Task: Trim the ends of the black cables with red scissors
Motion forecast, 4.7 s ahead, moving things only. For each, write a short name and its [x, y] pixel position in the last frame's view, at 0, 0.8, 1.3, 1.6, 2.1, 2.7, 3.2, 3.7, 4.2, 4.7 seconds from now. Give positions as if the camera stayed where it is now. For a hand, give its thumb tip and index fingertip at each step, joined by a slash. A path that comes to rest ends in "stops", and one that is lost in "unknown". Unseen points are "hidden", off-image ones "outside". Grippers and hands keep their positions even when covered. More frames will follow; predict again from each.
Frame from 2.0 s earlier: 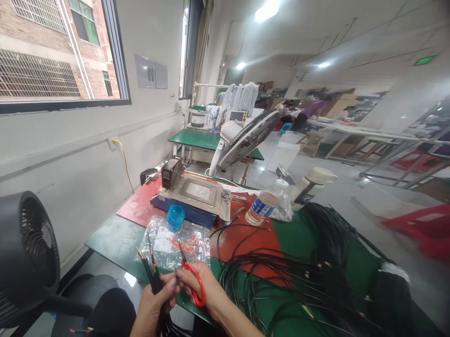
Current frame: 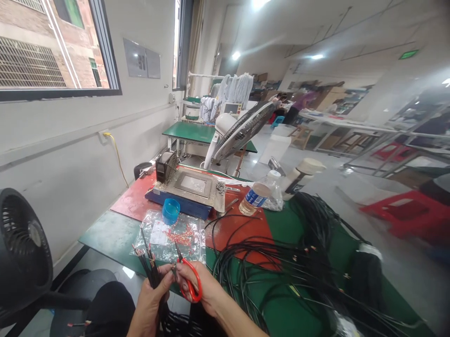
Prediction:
red scissors: [188, 275] [190, 275] [191, 269] [190, 269] [190, 273] [190, 276] [190, 272] [188, 274] [187, 270] [169, 292]
bundle of black cables: [154, 279] [156, 276] [159, 279] [159, 280] [161, 285] [157, 278] [157, 278] [156, 280] [157, 280] [149, 276]
left hand: [173, 271]/[174, 268] [174, 269]/[174, 266] [177, 274]/[181, 276] [176, 273]/[180, 275] [179, 282]/[179, 289] [173, 273]/[174, 285] [174, 271]/[177, 269] [172, 272]/[174, 268] [173, 275]/[177, 277] [168, 269]/[166, 265]
right hand: [177, 260]/[178, 280] [181, 262]/[181, 278] [179, 261]/[186, 276] [180, 260]/[186, 276] [177, 274]/[185, 281] [179, 269]/[180, 279] [178, 261]/[182, 276] [179, 266]/[182, 277] [176, 260]/[181, 274] [170, 294]/[163, 287]

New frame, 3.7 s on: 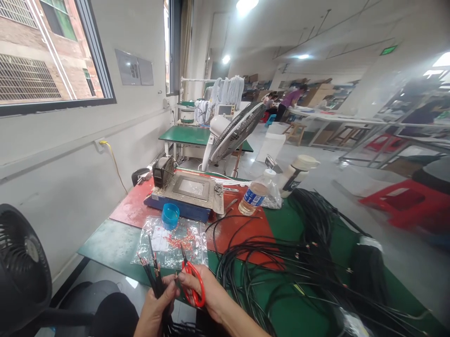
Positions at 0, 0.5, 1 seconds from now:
red scissors: [191, 280] [189, 276] [172, 301]
left hand: [174, 279]/[176, 275] [175, 283]/[180, 285] [170, 276]/[168, 272]
right hand: [180, 273]/[185, 284] [177, 267]/[184, 281] [173, 302]/[166, 296]

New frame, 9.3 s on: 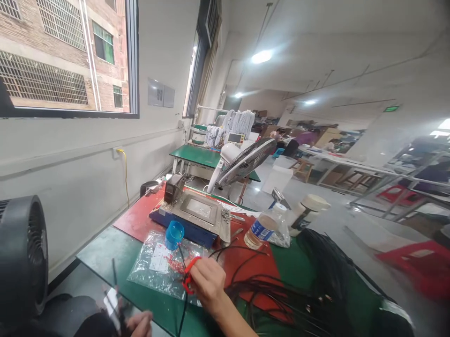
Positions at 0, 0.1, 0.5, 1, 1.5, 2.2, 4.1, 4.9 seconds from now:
red scissors: [188, 273] [185, 293] [178, 330] [190, 335] outside outside outside [191, 304]
single black cable: [183, 315] [178, 333] [164, 330] [164, 325] [166, 319] [166, 323] hidden hidden
right hand: [188, 268]/[187, 269] [185, 290]/[181, 284] outside/[172, 326] [178, 322]/outside [183, 327]/outside [184, 330]/outside [367, 320]/outside [174, 297]/[173, 305]

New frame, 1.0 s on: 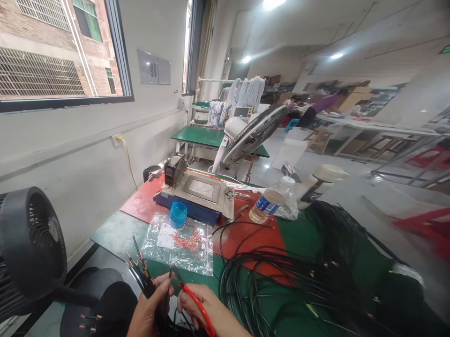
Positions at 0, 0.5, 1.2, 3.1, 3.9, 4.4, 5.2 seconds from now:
red scissors: [192, 300] [192, 302] [193, 304] [389, 302] [194, 274] [198, 292] [199, 275]
bundle of black cables: [148, 287] [148, 288] [150, 288] hidden [154, 285] [155, 275] [160, 266]
right hand: [180, 290]/[180, 312] [184, 295]/[182, 319] [186, 297]/[183, 322] [371, 282]/[377, 301] [176, 270]/[177, 276] [188, 288]/[205, 293] [188, 272]/[202, 282]

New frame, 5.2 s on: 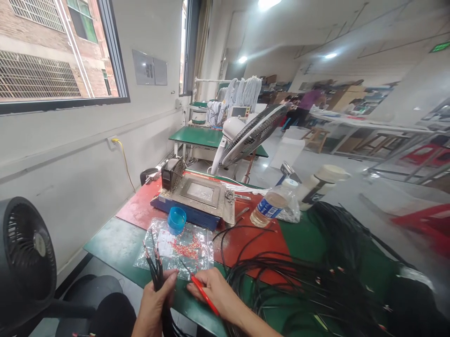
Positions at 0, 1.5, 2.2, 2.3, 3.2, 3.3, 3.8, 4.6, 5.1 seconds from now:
red scissors: [200, 288] [193, 298] [193, 301] [193, 303] [194, 303] [194, 304] [194, 303] [195, 300] [196, 300]
bundle of black cables: [157, 279] [160, 296] stops
left hand: [176, 272]/[178, 271] [178, 291]/[180, 307] [178, 292]/[182, 307] [178, 292]/[183, 308] [179, 290]/[185, 308] [179, 292]/[185, 310] [180, 293]/[186, 309] [178, 290]/[182, 296] [179, 293]/[184, 295]
right hand: [187, 284]/[203, 296] [177, 278]/[183, 307] [179, 280]/[181, 304] [180, 280]/[182, 306] [183, 280]/[183, 307] [182, 281]/[183, 307] [183, 282]/[181, 307] [180, 288]/[184, 304] [184, 283]/[185, 305]

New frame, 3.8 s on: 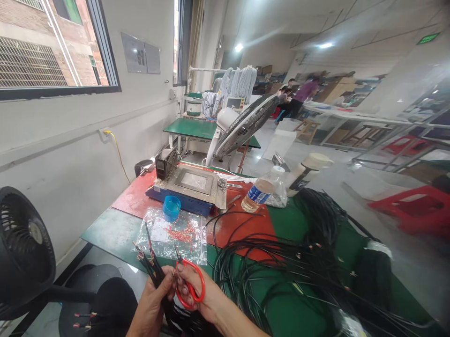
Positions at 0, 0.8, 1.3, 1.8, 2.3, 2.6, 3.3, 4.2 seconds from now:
left hand: [175, 271]/[181, 284] [173, 268]/[177, 274] [174, 271]/[179, 273] [175, 272]/[180, 278] [177, 275]/[179, 277] [175, 273]/[179, 275] [169, 268]/[173, 266] [168, 268]/[172, 270]
right hand: [178, 261]/[177, 283] [175, 266]/[179, 280] [179, 262]/[180, 281] [178, 263]/[180, 281] [180, 264]/[183, 282] [178, 265]/[183, 282] [187, 276]/[189, 275] [178, 281]/[186, 279]

